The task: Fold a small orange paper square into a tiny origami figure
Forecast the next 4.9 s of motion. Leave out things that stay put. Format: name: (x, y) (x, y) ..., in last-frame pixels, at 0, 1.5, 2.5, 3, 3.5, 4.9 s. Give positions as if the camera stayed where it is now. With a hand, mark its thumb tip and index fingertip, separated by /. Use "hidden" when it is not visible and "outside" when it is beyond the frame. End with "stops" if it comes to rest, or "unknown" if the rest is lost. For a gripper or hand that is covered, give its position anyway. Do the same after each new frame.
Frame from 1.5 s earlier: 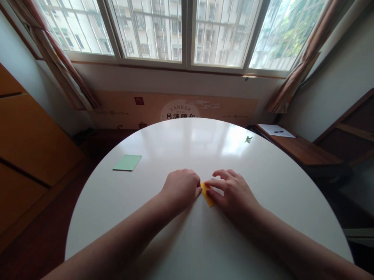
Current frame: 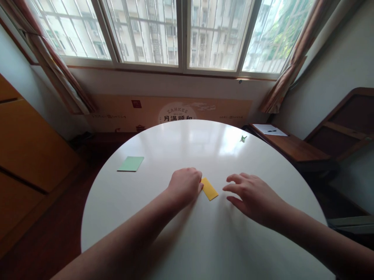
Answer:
small orange folded paper: (209, 189) (206, 195) (216, 173) (216, 176) stops
left hand: (200, 184)/(198, 186) (199, 196)/(201, 195) (221, 165)/(215, 173) (220, 165)/(217, 176) (222, 170)/(222, 173) (222, 169)/(224, 172)
right hand: (229, 198)/(223, 195) (221, 175)/(214, 177) (219, 168)/(220, 177) (221, 170)/(220, 174) (219, 175)/(221, 175) (219, 171)/(220, 177)

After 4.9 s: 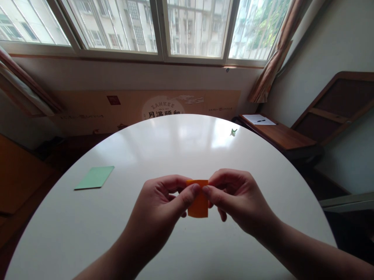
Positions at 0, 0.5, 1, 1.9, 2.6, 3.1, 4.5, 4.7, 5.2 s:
small orange folded paper: (198, 199) (197, 199) (198, 200) (199, 195) (203, 183) (212, 166) (188, 190) (185, 192) (182, 194)
left hand: (204, 187)/(207, 190) (203, 188)/(203, 196) (201, 185)/(202, 192) (198, 180)/(198, 185) (201, 181)/(199, 188) (200, 185)/(195, 194) (194, 182)/(189, 189) (193, 179)/(189, 189) (193, 184)/(189, 193)
right hand: (200, 192)/(203, 197) (201, 189)/(202, 197) (202, 186)/(206, 196) (202, 183)/(208, 193) (210, 170)/(213, 179) (220, 154)/(223, 165) (198, 185)/(198, 181) (198, 192)/(197, 186) (194, 202)/(192, 201)

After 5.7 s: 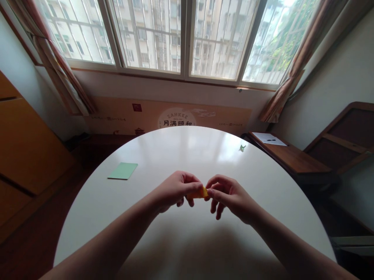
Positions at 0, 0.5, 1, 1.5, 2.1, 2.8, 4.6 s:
small orange folded paper: (199, 193) (198, 189) (200, 187) (202, 192) (210, 194) (227, 202) (212, 216)
left hand: (207, 187)/(204, 193) (206, 189)/(203, 193) (206, 185)/(202, 177) (203, 185)/(202, 179) (190, 169)/(194, 167) (210, 214)/(222, 207) unknown
right hand: (206, 192)/(207, 192) (204, 194)/(206, 194) (206, 189)/(204, 180) (204, 200)/(202, 199) (210, 192)/(209, 194) (231, 212)/(226, 212) (218, 226)/(225, 228)

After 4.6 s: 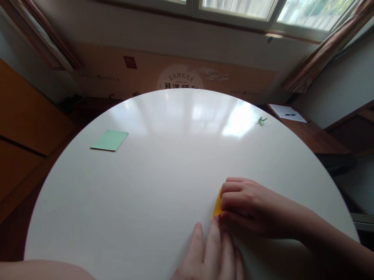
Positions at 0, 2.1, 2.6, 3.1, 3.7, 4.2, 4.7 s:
right hand: (224, 216)/(234, 221) (224, 203)/(214, 195) (224, 201)/(215, 196) (224, 201)/(215, 196) stops

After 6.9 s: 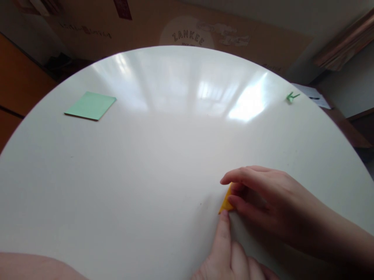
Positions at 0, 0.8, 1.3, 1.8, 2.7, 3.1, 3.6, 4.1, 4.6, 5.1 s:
small orange folded paper: (227, 201) (227, 201) (227, 200) (229, 197) (235, 193) (236, 194) (230, 191) (224, 186) (224, 186) (230, 187)
right hand: (238, 192)/(221, 186) (237, 193)/(220, 185) (238, 193)/(219, 185) (239, 199)/(236, 208) (257, 211)/(243, 216) (264, 206)/(253, 214) (245, 209)/(235, 211) (238, 207)/(228, 199) (234, 201)/(227, 188) (244, 196)/(239, 199)

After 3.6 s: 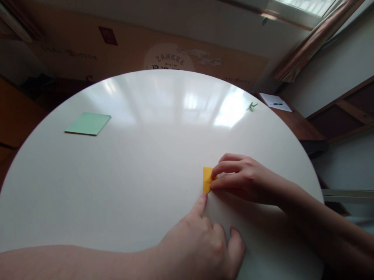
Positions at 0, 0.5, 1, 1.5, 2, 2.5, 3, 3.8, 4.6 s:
left hand: (221, 251)/(223, 243) (191, 166)/(195, 174) (193, 174)/(190, 187) (201, 178)/(206, 185) (199, 179)/(206, 183) (192, 180)/(199, 184) (193, 181)/(201, 184) (196, 177)/(198, 181) (198, 177)/(203, 173)
right hand: (217, 188)/(211, 192) (212, 187)/(205, 183) (211, 186)/(206, 177) (218, 180)/(214, 184) (221, 178)/(219, 181) (215, 174)/(211, 178) (214, 175)/(207, 177) (231, 183)/(227, 190) (214, 180)/(208, 178)

